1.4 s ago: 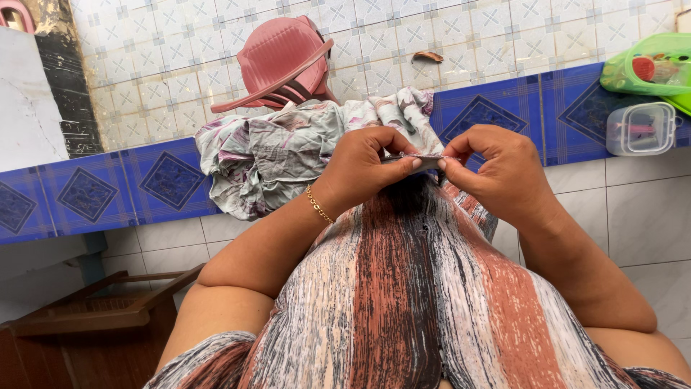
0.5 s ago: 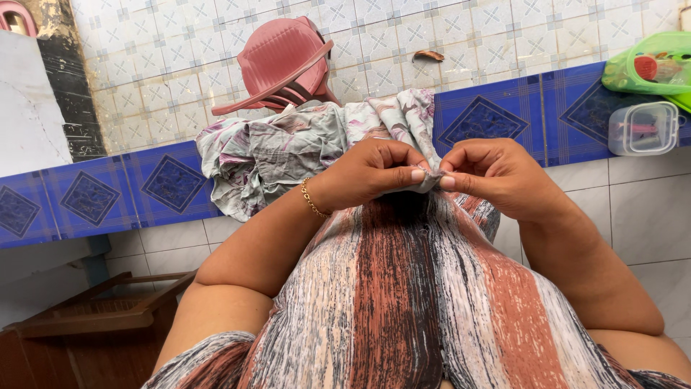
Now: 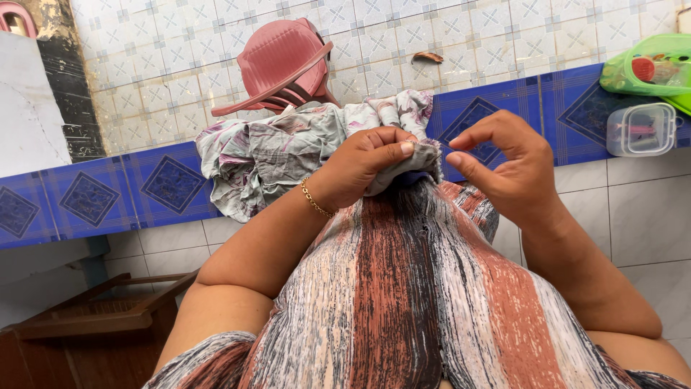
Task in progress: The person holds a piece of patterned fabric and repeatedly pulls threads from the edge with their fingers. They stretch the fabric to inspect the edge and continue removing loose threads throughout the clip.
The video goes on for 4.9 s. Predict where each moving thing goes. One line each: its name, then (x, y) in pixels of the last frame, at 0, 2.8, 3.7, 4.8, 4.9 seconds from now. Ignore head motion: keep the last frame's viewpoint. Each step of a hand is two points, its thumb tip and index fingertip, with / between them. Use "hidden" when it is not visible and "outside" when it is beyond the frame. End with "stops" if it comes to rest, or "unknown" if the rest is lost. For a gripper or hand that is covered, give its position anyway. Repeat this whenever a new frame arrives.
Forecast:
pale grey and purple patterned fabric: (316, 146) (336, 180) (323, 148) (306, 148) (311, 143)
left hand: (408, 147)/(415, 152) (386, 131)/(384, 132) (427, 168)/(420, 171) (413, 172)/(394, 163) (404, 177)/(397, 174)
right hand: (451, 157)/(461, 145) (646, 137)/(674, 94) (457, 180)/(447, 158) (481, 167)/(492, 161) (483, 158)/(491, 149)

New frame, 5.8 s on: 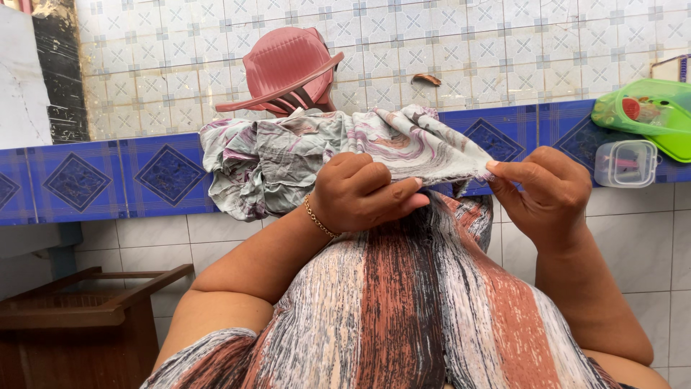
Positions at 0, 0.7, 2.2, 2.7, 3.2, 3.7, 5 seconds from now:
pale grey and purple patterned fabric: (324, 145) (326, 145) (338, 148) (337, 149) (330, 150) stops
left hand: (423, 195)/(413, 185) (422, 180)/(417, 173) (422, 191)/(420, 185) (413, 186)/(416, 190) (424, 187)/(410, 177) (417, 186)/(409, 179) (424, 163)/(425, 172)
right hand: (486, 170)/(496, 165) (485, 176)/(490, 170) (482, 181)/(492, 179) (479, 188)/(486, 187) (466, 191)/(475, 191) (466, 192)/(475, 192) (477, 171)/(460, 169)

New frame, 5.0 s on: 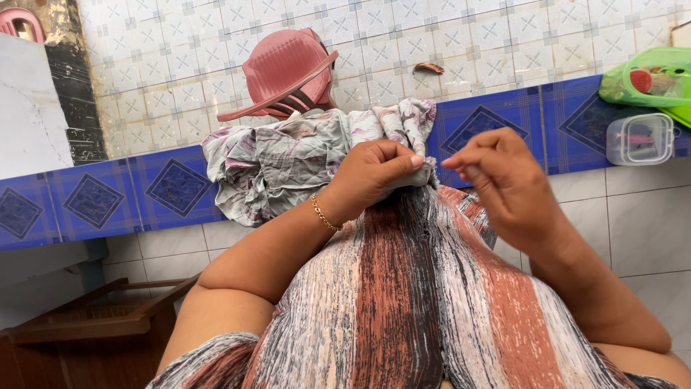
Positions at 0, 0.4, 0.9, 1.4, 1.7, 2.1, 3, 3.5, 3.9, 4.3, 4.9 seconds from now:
left hand: (416, 160)/(419, 168) (418, 162)/(416, 171) (419, 162)/(417, 172) (419, 162)/(417, 171) (422, 164)/(420, 170) (424, 159)/(421, 159) (422, 166)/(427, 170) (420, 167)/(436, 154) (424, 171)/(440, 154) (421, 167)/(436, 150) (422, 170)/(435, 143)
right hand: (467, 165)/(450, 164) (444, 184)/(441, 173) (443, 185)/(434, 174) (444, 184)/(435, 172) (443, 182)/(435, 172) (436, 179)/(434, 170) (441, 180)/(437, 174) (442, 182)/(439, 179) (440, 184)/(439, 180) (443, 181)/(439, 173) (433, 185)/(431, 177)

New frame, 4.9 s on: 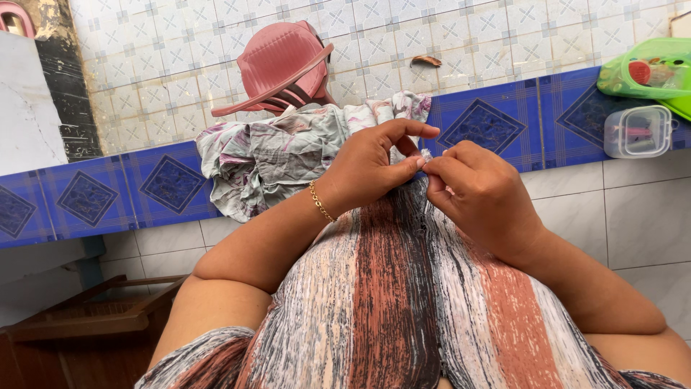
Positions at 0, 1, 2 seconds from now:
left hand: (421, 162)/(434, 134) (422, 167)/(427, 128) (409, 171)/(414, 174)

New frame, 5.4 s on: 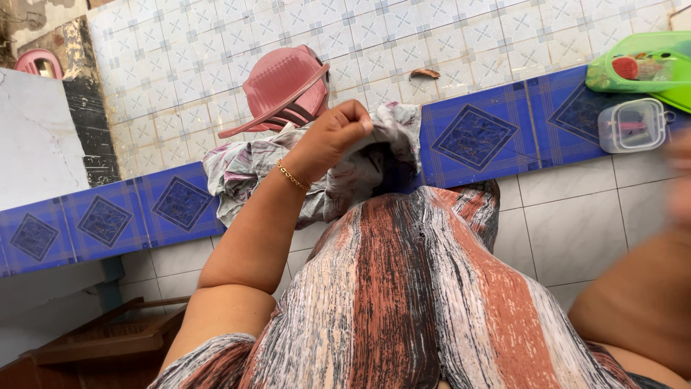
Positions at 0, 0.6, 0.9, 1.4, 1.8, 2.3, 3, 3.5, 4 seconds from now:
pale grey and purple patterned fabric: (324, 176) (303, 152) (304, 154) (306, 148) (307, 150) (309, 156) (324, 164) (331, 162) (333, 161)
left hand: (369, 126)/(367, 129) (400, 167)/(394, 162) (403, 183)/(394, 163) (389, 196)/(389, 192) (387, 193)/(399, 190) (400, 216)/(360, 200) (409, 234)/(407, 216) (427, 232)/(420, 221) (420, 234)/(424, 226)
right hand: (619, 144)/(635, 117) (428, 167)/(435, 169) (499, 173)/(510, 171) (507, 170)/(520, 171) (509, 163)/(524, 165) (505, 171)/(517, 173) (487, 218)/(498, 213) (485, 224)/(495, 221) (487, 224)/(497, 220)

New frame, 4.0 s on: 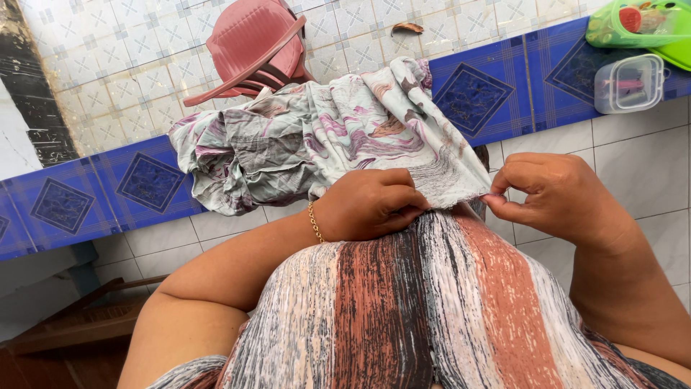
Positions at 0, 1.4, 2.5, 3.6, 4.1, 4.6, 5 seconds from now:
pale grey and purple patterned fabric: (317, 138) (314, 135) (302, 133) stops
left hand: (417, 215)/(422, 206) (433, 173)/(424, 169) (410, 128)/(411, 138) (413, 133)/(411, 140) (419, 132)/(419, 134) (415, 134)/(421, 122) (414, 136)/(424, 123)
right hand: (489, 200)/(499, 195) (486, 169)/(489, 173) (445, 147)/(440, 131) (436, 155)/(435, 145) (434, 151)/(435, 142) (432, 151)/(433, 144) (435, 155)/(434, 150)

